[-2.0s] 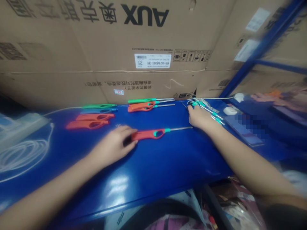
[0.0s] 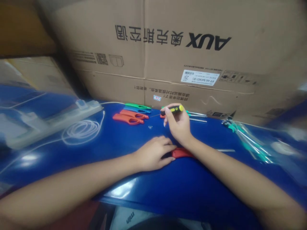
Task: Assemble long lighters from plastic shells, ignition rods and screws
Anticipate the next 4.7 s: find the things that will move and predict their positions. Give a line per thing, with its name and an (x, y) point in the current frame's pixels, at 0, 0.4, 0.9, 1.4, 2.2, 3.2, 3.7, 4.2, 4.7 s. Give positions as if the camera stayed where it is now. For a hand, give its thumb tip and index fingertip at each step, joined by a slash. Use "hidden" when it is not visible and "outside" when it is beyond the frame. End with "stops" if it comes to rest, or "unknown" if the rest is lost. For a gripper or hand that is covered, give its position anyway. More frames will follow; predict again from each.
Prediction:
red long lighter with green trigger: (181, 153) (178, 154) (178, 154) (178, 154) (191, 155) (196, 154) stops
black and yellow screwdriver: (172, 111) (166, 121) (166, 120) (166, 120) (204, 125) (209, 133) stops
small silver screw: hidden hidden hidden hidden (176, 134) (187, 146) stops
left hand: (174, 159)/(179, 150) (173, 158)/(178, 153) (172, 158)/(179, 152) (173, 159)/(178, 152) (180, 163)/(184, 152) (188, 151)/(187, 145) (189, 151)/(187, 148) (188, 150)/(186, 149) (188, 151)/(186, 151)
right hand: (166, 108)/(167, 109) (160, 120)/(161, 121) (159, 120)/(161, 120) (159, 120)/(161, 120) (204, 116)/(204, 122) (210, 124)/(211, 129) (210, 124)/(210, 129) stops

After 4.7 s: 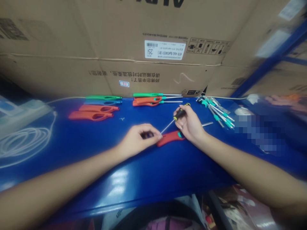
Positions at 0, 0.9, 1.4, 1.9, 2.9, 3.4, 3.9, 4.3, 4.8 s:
black and yellow screwdriver: (180, 113) (183, 114) (190, 115) (188, 116) (192, 115) (187, 117) (185, 117) (183, 118) (178, 118)
small silver screw: (160, 134) (161, 143) hidden hidden hidden hidden hidden hidden hidden
left hand: (162, 137)/(161, 137) (160, 146)/(163, 146) (163, 148)/(164, 148) (163, 148)/(164, 148) (165, 149)/(165, 145) (165, 148)/(165, 148) (161, 149)/(166, 135) stops
right hand: (179, 105)/(180, 110) (180, 106)/(182, 112) (184, 111)/(184, 118) (183, 111)/(184, 117) (185, 116)/(196, 99) (176, 123)/(188, 101) (173, 125)/(185, 101) (173, 126)/(183, 103) (171, 126)/(177, 103)

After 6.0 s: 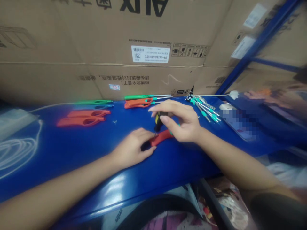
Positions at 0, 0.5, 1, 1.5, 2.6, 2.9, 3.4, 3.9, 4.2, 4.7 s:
black and yellow screwdriver: (160, 119) (165, 119) (162, 118) (159, 117) (161, 117) (162, 119) (156, 120) (163, 124) (157, 123) (162, 126)
right hand: (163, 117)/(151, 113) (161, 120)/(154, 109) (168, 114)/(151, 105) (165, 116)/(148, 108) (167, 113)/(152, 106) (163, 117)/(152, 110) (163, 116)/(147, 109) (158, 124)/(152, 116) (157, 125)/(149, 118) (161, 122)/(152, 116)

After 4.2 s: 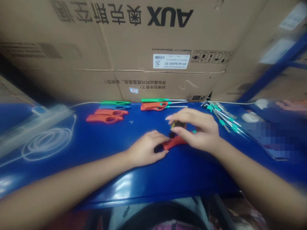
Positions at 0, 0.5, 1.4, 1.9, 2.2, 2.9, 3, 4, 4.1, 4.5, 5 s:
red long lighter with green trigger: (175, 141) (175, 142) (175, 141) (176, 141) (176, 141) (175, 141) (175, 141) (176, 140) (176, 140) (174, 140) (167, 133)
black and yellow screwdriver: (175, 127) (179, 131) (176, 127) (177, 128) (178, 129) (178, 129) (176, 128) (178, 125) (177, 126) (179, 121) (221, 95)
left hand: (167, 151)/(172, 144) (168, 151)/(172, 143) (167, 151)/(172, 144) (167, 151)/(172, 143) (167, 151)/(172, 143) (167, 151)/(171, 143) (167, 151)/(172, 143) (170, 151)/(172, 141) (170, 151)/(172, 142) (168, 150)/(171, 140) (158, 141)/(159, 129)
right hand: (175, 129)/(168, 122) (178, 127)/(171, 120) (178, 127)/(168, 118) (178, 128)/(169, 120) (175, 127)/(171, 120) (175, 128)/(169, 122) (178, 126)/(167, 119) (180, 125)/(164, 114) (177, 127)/(163, 119) (177, 122)/(165, 111) (213, 94)/(212, 93)

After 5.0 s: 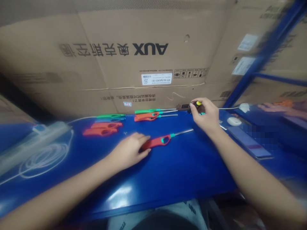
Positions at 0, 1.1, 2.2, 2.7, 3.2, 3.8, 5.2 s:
red long lighter with green trigger: (157, 141) (147, 122) (145, 123) stops
black and yellow screwdriver: (195, 106) hidden hidden hidden (176, 125) stops
orange lighter shell half: (98, 132) (98, 132) (98, 132) (98, 132) (107, 132) (106, 134) (148, 144)
left hand: (149, 149)/(150, 138) (140, 125)/(140, 124) (138, 118)/(139, 118) (137, 120)/(138, 119) (111, 137)/(107, 135) (110, 136)/(103, 142) (144, 151)/(147, 140)
right hand: (192, 105)/(191, 104) (193, 128)/(188, 121) (190, 127)/(187, 121) (188, 125)/(186, 121) (172, 131)/(169, 131) (168, 136)/(165, 138) (166, 148)/(168, 148)

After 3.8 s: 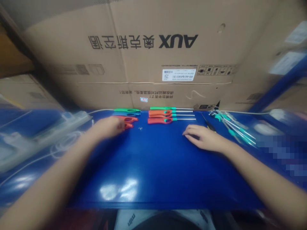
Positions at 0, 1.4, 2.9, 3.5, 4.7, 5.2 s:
orange lighter shell half: (126, 126) (169, 141) (174, 143) (174, 154) (172, 150) (172, 150)
orange lighter shell half: hidden (168, 145) (157, 139) (168, 141) (168, 138) (168, 138)
left hand: (127, 129)/(121, 134) (161, 148)/(163, 138) (158, 143)/(161, 137) (161, 145)/(164, 139) (158, 145)/(165, 144) (157, 146)/(165, 144)
right hand: (186, 136)/(182, 137) (184, 148)/(186, 148) (185, 134)/(191, 141) (183, 148)/(187, 147) (179, 145)/(179, 144) (179, 145)/(179, 145)

